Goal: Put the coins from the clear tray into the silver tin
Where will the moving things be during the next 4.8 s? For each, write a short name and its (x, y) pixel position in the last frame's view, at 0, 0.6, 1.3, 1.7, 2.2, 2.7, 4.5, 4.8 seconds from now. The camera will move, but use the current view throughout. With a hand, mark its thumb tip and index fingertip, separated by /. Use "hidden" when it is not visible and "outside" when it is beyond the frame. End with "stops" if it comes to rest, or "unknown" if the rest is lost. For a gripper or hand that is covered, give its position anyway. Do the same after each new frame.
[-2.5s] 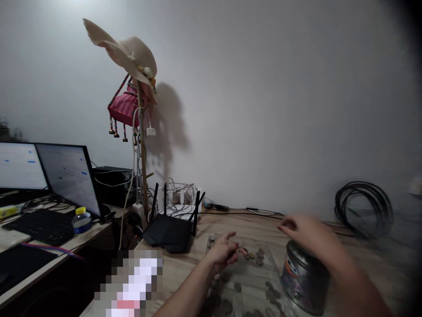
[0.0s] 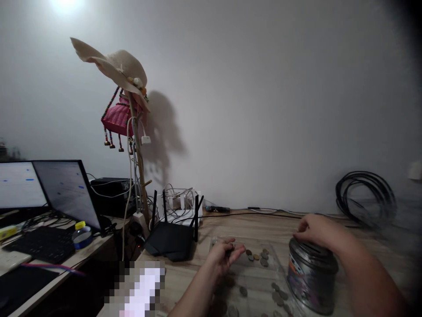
handful of coins: (228, 253) (230, 254) (231, 254) (230, 253) (231, 254) (230, 255) (233, 262) (231, 257)
left hand: (233, 245)/(233, 239) (231, 240)/(239, 244) (230, 239)/(238, 243) (226, 234)/(236, 243) (232, 243)/(239, 243) (232, 243)/(238, 243) (241, 249)/(238, 259) (240, 248)/(235, 257)
right hand: (295, 233)/(301, 235) (253, 234)/(252, 237) (282, 225)/(286, 227) (234, 257)/(231, 258) unknown

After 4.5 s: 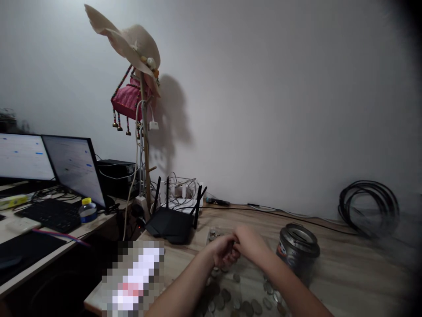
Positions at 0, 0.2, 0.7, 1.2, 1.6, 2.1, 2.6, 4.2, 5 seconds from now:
left hand: (239, 240)/(236, 249) (238, 239)/(233, 246) (236, 242)/(235, 237) (237, 240)/(234, 237) (240, 240)/(236, 238) (233, 229)/(230, 230) (227, 229)/(227, 228) unknown

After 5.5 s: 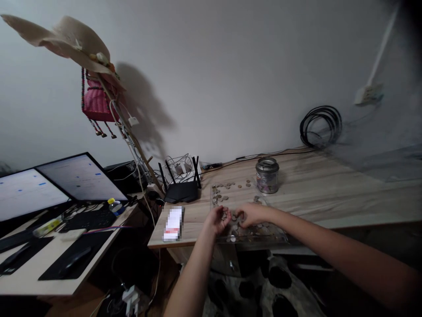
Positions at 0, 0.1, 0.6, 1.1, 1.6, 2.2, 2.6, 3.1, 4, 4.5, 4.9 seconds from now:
handful of coins: (224, 215) (221, 213) (224, 216) (221, 216) (222, 215) (227, 215) (222, 198) (223, 183) (227, 185) (226, 188) (223, 187)
left hand: (222, 207)/(224, 208) (220, 207)/(220, 206) (221, 208)/(224, 206) (220, 208)/(220, 208) (220, 208)/(221, 206) (225, 208)/(227, 206) (221, 194)/(223, 191) (227, 176)/(225, 180) (230, 181)/(229, 183) (231, 182)/(234, 180) (226, 181)/(227, 181)
right hand: (242, 225)/(234, 219) (246, 236)/(233, 227) (240, 223)/(235, 223) (260, 237)/(246, 227) (270, 229)/(265, 234) (238, 211)/(237, 211) (232, 183)/(232, 187) (246, 161)/(245, 161) (261, 158)/(260, 157) (234, 176)/(233, 177) (267, 159)/(268, 160)

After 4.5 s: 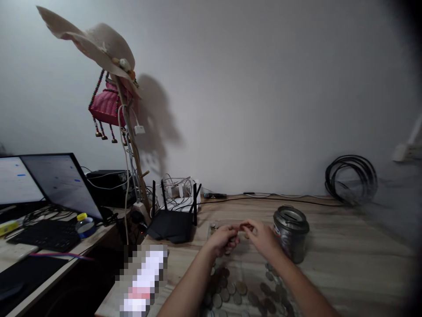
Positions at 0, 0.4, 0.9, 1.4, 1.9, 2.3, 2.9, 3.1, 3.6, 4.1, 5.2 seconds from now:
left hand: (239, 233)/(242, 229) (232, 228)/(233, 228) (239, 235)/(237, 224) (239, 233)/(243, 235) (235, 229)/(240, 230) (234, 229)/(239, 229) (231, 222)/(240, 231) (235, 229)/(241, 232) (232, 228)/(238, 229) (229, 221)/(240, 229) (236, 229)/(245, 236)
right hand: (245, 226)/(242, 226) (293, 212)/(292, 212) (249, 224)/(245, 222) (252, 222)/(250, 222) (293, 212)/(295, 214) (294, 212)/(295, 214) (237, 240)/(232, 240) (241, 237)/(241, 240) (295, 211)/(295, 212) (260, 221)/(254, 215) (285, 212)/(283, 210)

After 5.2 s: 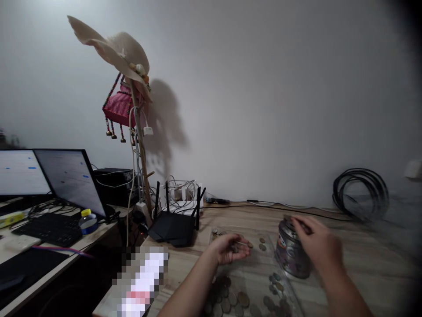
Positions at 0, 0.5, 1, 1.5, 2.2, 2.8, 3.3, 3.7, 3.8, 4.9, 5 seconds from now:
left hand: (239, 236)/(248, 243) (238, 236)/(244, 239) (238, 236)/(244, 238) (238, 235)/(244, 238) (238, 235)/(243, 238) (235, 234)/(241, 236) (221, 218)/(241, 226) (237, 234)/(243, 238) (236, 233)/(243, 237) (243, 316)/(244, 309) outside/(241, 311)
right hand: (291, 222)/(289, 220) (298, 222)/(299, 221) (297, 223)/(294, 222) (305, 213)/(296, 210) (296, 224)/(296, 224) (298, 223)/(290, 222) (234, 248)/(230, 246) (299, 222)/(298, 221) (300, 223)/(299, 222) outside/(244, 303) outside

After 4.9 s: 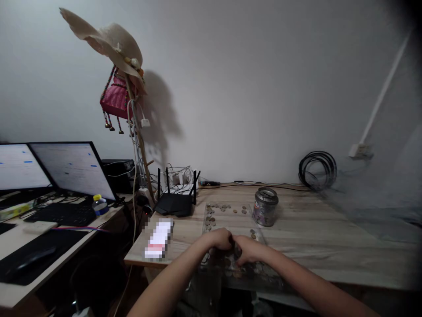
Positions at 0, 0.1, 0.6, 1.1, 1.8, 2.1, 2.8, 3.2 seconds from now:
handful of coins: hidden hidden hidden hidden (221, 236) (213, 238) (209, 233) (202, 230)
left hand: (229, 248)/(230, 246) (229, 249)/(229, 247) (224, 266)/(225, 263) (221, 268)/(226, 265) (227, 229)/(226, 231) (212, 228)/(213, 231) (201, 225)/(208, 225) (197, 224)/(199, 222)
right hand: (240, 267)/(230, 243) (241, 269)/(233, 253) (257, 270)/(251, 272) (274, 272)/(269, 272) (231, 232)/(233, 234) unknown

